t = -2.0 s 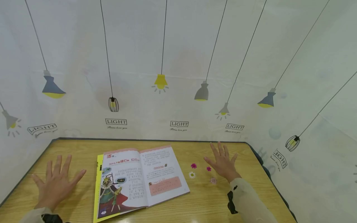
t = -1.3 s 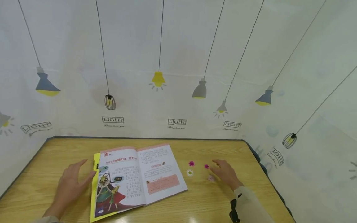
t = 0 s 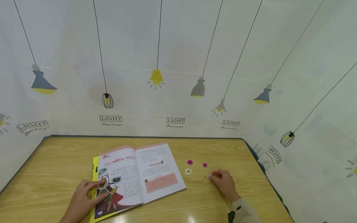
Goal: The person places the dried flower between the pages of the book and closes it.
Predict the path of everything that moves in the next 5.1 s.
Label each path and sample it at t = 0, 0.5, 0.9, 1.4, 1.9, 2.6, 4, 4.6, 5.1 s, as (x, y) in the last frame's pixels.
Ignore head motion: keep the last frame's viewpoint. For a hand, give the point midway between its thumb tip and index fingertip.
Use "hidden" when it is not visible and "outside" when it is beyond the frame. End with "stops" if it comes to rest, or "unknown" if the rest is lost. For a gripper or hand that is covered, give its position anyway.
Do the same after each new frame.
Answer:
pale pink dried flower: (209, 177) (208, 176) (209, 176) (209, 177) (209, 176) (203, 167) (174, 158) (162, 161) (154, 164)
right hand: (209, 171) (209, 171) (209, 172) (209, 173) (210, 171) (203, 164) (176, 154) (164, 157) (156, 159)

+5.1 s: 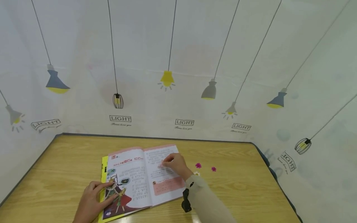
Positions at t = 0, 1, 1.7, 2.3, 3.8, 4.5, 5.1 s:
right hand: (164, 161) (159, 163) (159, 163) (160, 162) (186, 161) (197, 165) (198, 169)

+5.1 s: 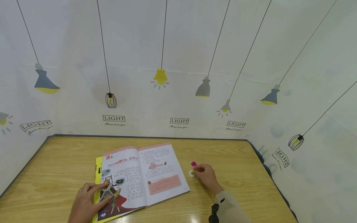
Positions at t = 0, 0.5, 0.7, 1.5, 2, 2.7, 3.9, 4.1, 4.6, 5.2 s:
white dried daisy with yellow center: (192, 173) (191, 173) (191, 173) (191, 173) (192, 173) (193, 171) (170, 171) (165, 173) (156, 175) (154, 175)
right hand: (194, 168) (193, 168) (193, 169) (193, 169) (193, 169) (194, 168) (171, 167) (167, 167) (158, 170) (156, 171)

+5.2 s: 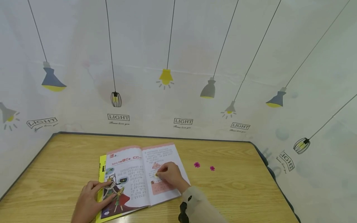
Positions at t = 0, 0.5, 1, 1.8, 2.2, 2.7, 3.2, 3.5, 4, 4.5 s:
right hand: (159, 171) (159, 171) (160, 170) (168, 167) (176, 167) (186, 166) (197, 168) (201, 166) (208, 165) (211, 164)

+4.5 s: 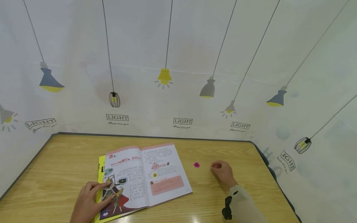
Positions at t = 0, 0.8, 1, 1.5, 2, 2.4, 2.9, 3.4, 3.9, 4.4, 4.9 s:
small magenta dried flower: hidden (213, 168) (212, 167) (212, 168) (212, 168) (212, 168) (211, 169) (205, 166) (198, 166) (186, 168) (176, 169)
right hand: (211, 164) (212, 164) (212, 165) (211, 165) (211, 165) (212, 165) (211, 165) (205, 163) (199, 163) (187, 164) (178, 166)

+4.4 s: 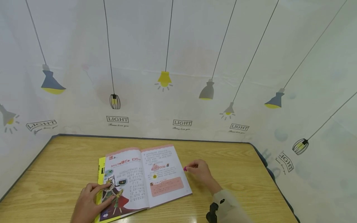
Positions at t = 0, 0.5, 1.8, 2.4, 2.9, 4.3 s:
small magenta dried flower: (185, 169) (176, 170) (170, 174) stops
right hand: (187, 165) (178, 167) (170, 169) (174, 166) (186, 163) (197, 163)

